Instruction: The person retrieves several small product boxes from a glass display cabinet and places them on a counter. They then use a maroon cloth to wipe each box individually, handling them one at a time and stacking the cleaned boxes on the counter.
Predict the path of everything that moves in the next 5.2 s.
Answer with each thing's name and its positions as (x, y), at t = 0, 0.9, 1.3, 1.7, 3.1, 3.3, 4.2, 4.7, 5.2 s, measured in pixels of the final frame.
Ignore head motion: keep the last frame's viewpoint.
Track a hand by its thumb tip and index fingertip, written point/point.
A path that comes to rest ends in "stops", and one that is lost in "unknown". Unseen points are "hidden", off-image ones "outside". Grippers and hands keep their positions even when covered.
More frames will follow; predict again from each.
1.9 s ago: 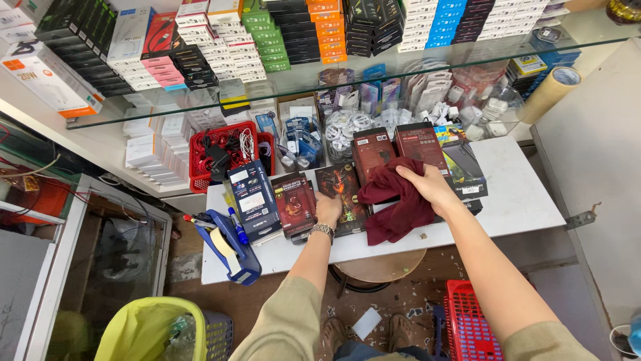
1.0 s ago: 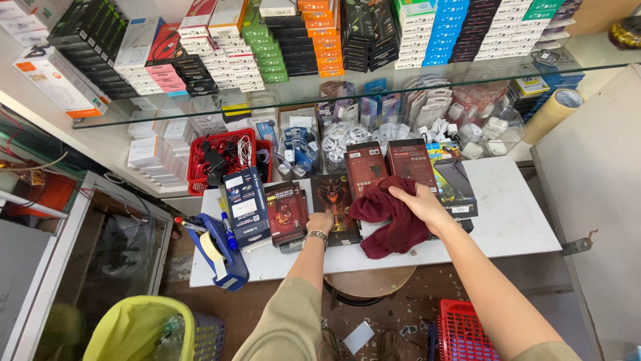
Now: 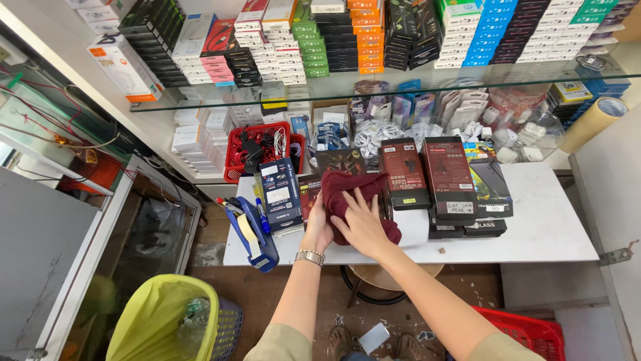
maroon cloth: (359, 199) (353, 185) (352, 177) (350, 216) (376, 171) (387, 172) (361, 176) (314, 189) (357, 195)
black dragon-print box: (346, 175) (321, 209) (323, 205) (307, 176) (346, 204) (346, 187) (332, 196) (303, 166) (331, 200)
left hand: (323, 192)/(335, 186) (318, 211)/(314, 186) (316, 201)/(314, 183) (295, 176)/(290, 160) (332, 197)/(333, 183) (311, 195)/(322, 181) (320, 216)/(317, 194) (286, 186)/(292, 175) (314, 197)/(285, 184)
right hand: (335, 219)/(354, 220) (343, 152)/(346, 143) (349, 150)/(355, 143) (350, 172)/(345, 175) (367, 150)/(362, 152) (386, 143)/(379, 151) (362, 146)/(366, 146) (300, 217)/(306, 181) (335, 176)/(336, 171)

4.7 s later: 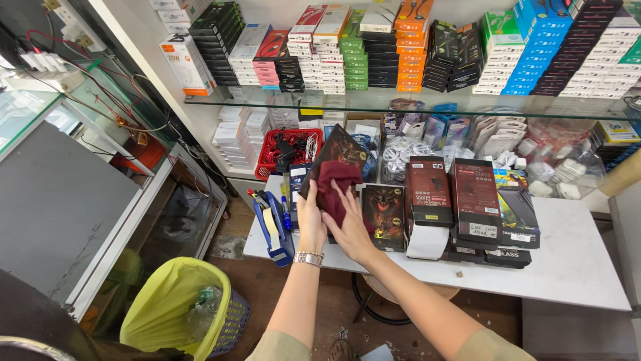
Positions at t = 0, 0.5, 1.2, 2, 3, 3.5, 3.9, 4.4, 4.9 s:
maroon cloth: (340, 191) (381, 203) (361, 168) (352, 210) (412, 245) (439, 253) (444, 255) (377, 201) (385, 211)
black dragon-print box: (335, 163) (356, 200) (358, 227) (312, 191) (329, 199) (335, 204) (335, 204) (335, 204) hidden
black dragon-print box: (384, 216) (384, 216) (384, 216) (384, 216) (384, 216) (384, 216) (393, 211) (378, 174) (352, 201)
left hand: (315, 183)/(322, 175) (340, 199)/(314, 183) (346, 198)/(363, 203) (286, 175)/(307, 171) (350, 188)/(316, 179) (393, 227)/(366, 207) (381, 214)/(369, 207) (353, 203)/(352, 196) (343, 194)/(340, 184)
right hand: (323, 215)/(334, 182) (363, 182)/(364, 178) (364, 172)/(370, 165) (354, 210)/(365, 201) (419, 203)/(410, 206) (449, 216)/(440, 221) (452, 219)/(441, 223) (360, 213)/(369, 192) (382, 190)/(387, 187)

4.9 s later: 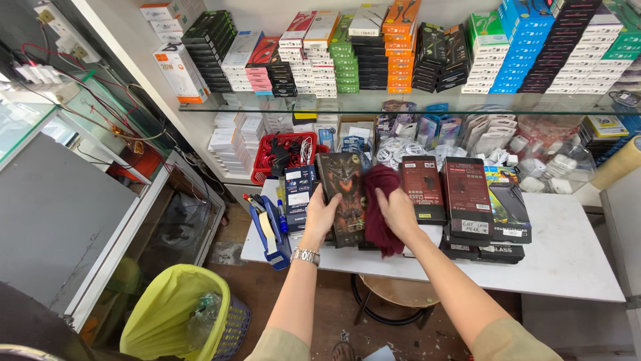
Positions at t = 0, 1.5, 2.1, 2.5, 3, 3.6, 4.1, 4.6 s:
maroon cloth: (381, 209) (375, 215) (348, 191) (351, 218) (362, 225) (357, 199) (387, 221) (368, 232)
black dragon-print box: (345, 198) (341, 190) (332, 187) (320, 192) (319, 176) (347, 171) (354, 195) (334, 212)
left hand: (339, 194)/(336, 185) (317, 181)/(330, 176) (317, 175)/(326, 168) (290, 185)/(309, 177) (327, 169)/(294, 188) (329, 188)/(331, 179) (336, 195)/(336, 185) (313, 187)/(331, 188)
right hand: (377, 188)/(382, 185) (362, 198)/(362, 189) (345, 200)/(348, 185) (347, 228)/(359, 200) (357, 219)/(358, 198) (352, 207)/(368, 184) (376, 184)/(375, 184) (361, 203)/(358, 196)

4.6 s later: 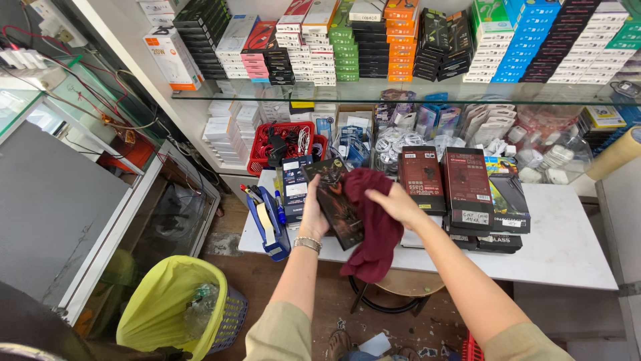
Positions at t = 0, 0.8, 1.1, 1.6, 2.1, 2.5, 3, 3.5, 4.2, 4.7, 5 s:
maroon cloth: (373, 223) (420, 223) (436, 225) (439, 226) (384, 222) (414, 224) (379, 209) (388, 226) (403, 190) (389, 179) (359, 176)
black dragon-print box: (338, 203) (323, 196) (323, 196) (323, 196) (323, 196) (323, 196) (323, 196) (323, 196) (323, 196) (323, 196) hidden
black dragon-print box: (384, 196) (384, 196) (384, 196) (383, 198) (381, 168) (346, 181) (354, 193) (367, 213) (373, 210) (368, 218) (350, 212)
left hand: (316, 177)/(334, 178) (371, 208)/(369, 193) (369, 240)/(381, 214) (367, 214)/(374, 198) (348, 191)/(329, 157) (309, 169)/(334, 162) (326, 179)/(347, 172) (341, 191)/(368, 193) (346, 186)/(336, 174) (338, 182)/(364, 183) (326, 170)/(343, 165)
right hand: (367, 194)/(362, 186) (428, 189)/(423, 188) (442, 199)/(439, 195) (443, 199)/(436, 196) (396, 179)/(387, 174) (381, 184)/(383, 175) (365, 182)/(377, 161) (383, 154)/(392, 161) (383, 167)/(382, 167) (380, 165)/(384, 158) (345, 189)/(353, 170)

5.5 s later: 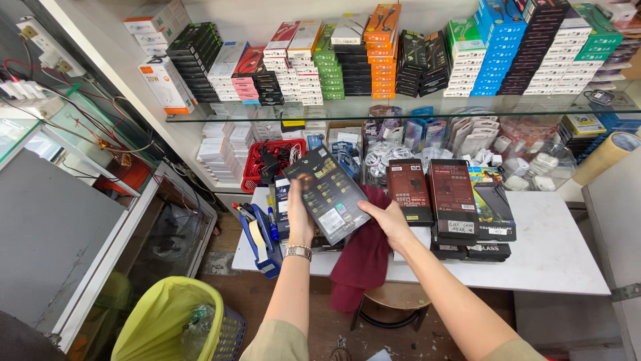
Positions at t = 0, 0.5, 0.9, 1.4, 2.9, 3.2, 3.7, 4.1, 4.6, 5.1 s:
maroon cloth: (362, 256) (342, 228) (397, 256) (414, 238) (380, 189) (384, 200) (378, 195) (369, 226) (356, 200) (346, 201)
black dragon-print box: (329, 195) (301, 176) (317, 196) (314, 196) (314, 196) (314, 196) (314, 196) hidden hidden hidden
black dragon-print box: (366, 213) (366, 213) (366, 213) (366, 213) (348, 206) (354, 210) (346, 199) (332, 182) (320, 191) (329, 177)
left hand: (297, 181)/(301, 179) (307, 177)/(316, 177) (309, 195)/(307, 187) (377, 222)/(367, 207) (337, 220)/(338, 205) (340, 223)/(340, 205) (339, 205)/(338, 197) (322, 187)/(322, 180) (320, 193)/(322, 185) (319, 190)/(330, 184)
right hand: (361, 203)/(356, 200) (331, 216)/(330, 209) (395, 218)/(395, 222) (421, 200)/(420, 210) (370, 166)/(379, 156) (372, 156)/(376, 164) (390, 151)/(388, 167) (357, 189)/(362, 192) (348, 191)/(367, 172) (333, 216)/(334, 197)

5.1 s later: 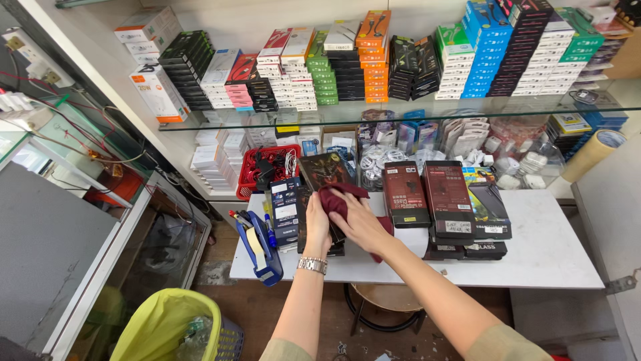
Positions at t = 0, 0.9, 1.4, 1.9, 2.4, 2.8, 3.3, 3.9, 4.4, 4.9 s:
maroon cloth: (344, 203) (400, 234) (444, 240) (443, 235) (394, 234) (385, 231) (373, 243) (403, 265) (379, 222) (370, 203)
black dragon-print box: (327, 178) (325, 208) (319, 210) stops
red and black screen protector box: (406, 195) (406, 195) (409, 188) (411, 186) (368, 186) (345, 178) (314, 192) (316, 192) (352, 221) (334, 218)
white paper sheet: (412, 241) (412, 241) (412, 241) (405, 230) (370, 239) (354, 235) (338, 235) outside stops
left hand: (316, 193)/(326, 187) (331, 197)/(320, 188) (401, 203)/(387, 204) (399, 194)/(399, 191) (358, 202)/(356, 195) (333, 185)/(328, 181) (309, 194)/(315, 190) (305, 193)/(314, 194) (347, 220)/(347, 209) (325, 203)/(329, 197)
right hand: (331, 218)/(332, 199) (407, 186)/(400, 195) (455, 195)/(450, 206) (455, 192)/(441, 198) (400, 185)/(401, 184) (360, 194)/(355, 190) (344, 225)/(339, 212) (365, 222)/(366, 228) (366, 174)/(367, 172) (355, 182)/(357, 178)

